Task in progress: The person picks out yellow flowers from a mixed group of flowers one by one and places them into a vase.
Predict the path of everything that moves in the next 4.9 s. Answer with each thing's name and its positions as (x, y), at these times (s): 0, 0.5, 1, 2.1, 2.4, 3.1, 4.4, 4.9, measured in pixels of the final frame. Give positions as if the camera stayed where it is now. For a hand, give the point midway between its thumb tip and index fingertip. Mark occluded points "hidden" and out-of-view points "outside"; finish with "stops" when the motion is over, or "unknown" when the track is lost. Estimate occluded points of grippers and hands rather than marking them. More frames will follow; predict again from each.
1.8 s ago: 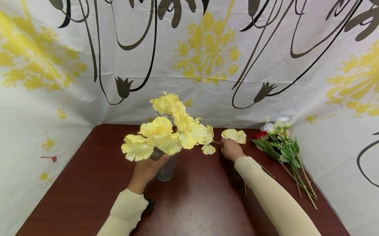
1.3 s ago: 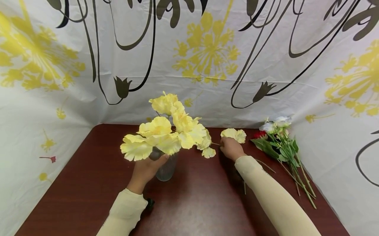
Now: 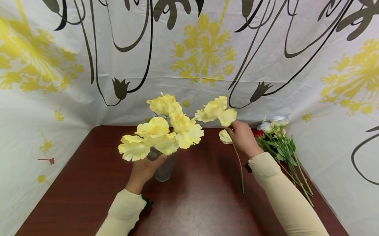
yellow artificial flower: (217, 112) (224, 108) (240, 99) (257, 101) (275, 103) (297, 111) (258, 109) (238, 110)
left hand: (164, 158) (163, 153) (164, 156) (160, 148) stops
right hand: (228, 128) (228, 126) (235, 117) (242, 118) (248, 117) (257, 117) (222, 119) (206, 122)

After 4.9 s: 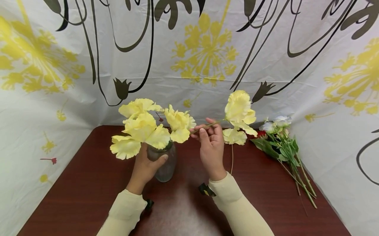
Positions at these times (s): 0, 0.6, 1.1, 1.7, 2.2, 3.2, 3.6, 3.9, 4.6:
yellow artificial flower: (239, 111) (225, 111) (209, 114) (197, 115) (194, 112) stops
yellow artificial flower: (235, 136) (235, 136) (235, 136) (235, 136) (235, 136) (233, 136) (233, 135) (235, 130) (235, 112)
right hand: (206, 123) (194, 126) (181, 130) (178, 138) (204, 141) (235, 149) (234, 148) (235, 144) (231, 135)

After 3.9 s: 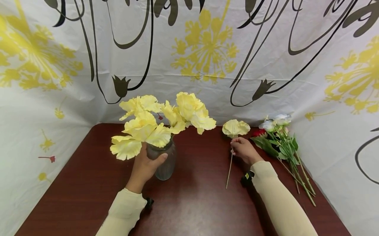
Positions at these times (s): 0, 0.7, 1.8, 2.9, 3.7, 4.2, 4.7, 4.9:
yellow artificial flower: (236, 128) (235, 110) (256, 103) (271, 116) (251, 119) (229, 115) (210, 118) (196, 119)
right hand: (235, 142) (231, 133) (234, 125) (234, 122) (219, 123) (202, 121) (184, 130) (176, 134)

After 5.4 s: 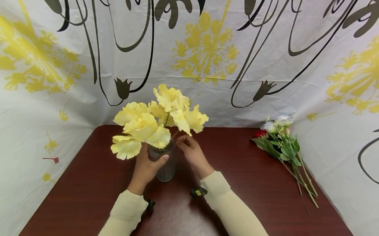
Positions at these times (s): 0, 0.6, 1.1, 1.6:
yellow artificial flower: (171, 100) (171, 100) (156, 94) (140, 92)
yellow artificial flower: (191, 120) (191, 120) (171, 116) (155, 111)
glass vase with yellow flowers: (164, 161) (162, 156) (152, 150) (139, 147)
left hand: (162, 146) (157, 144) (148, 136) (137, 133)
right hand: (180, 141) (195, 148) (209, 153) (216, 151)

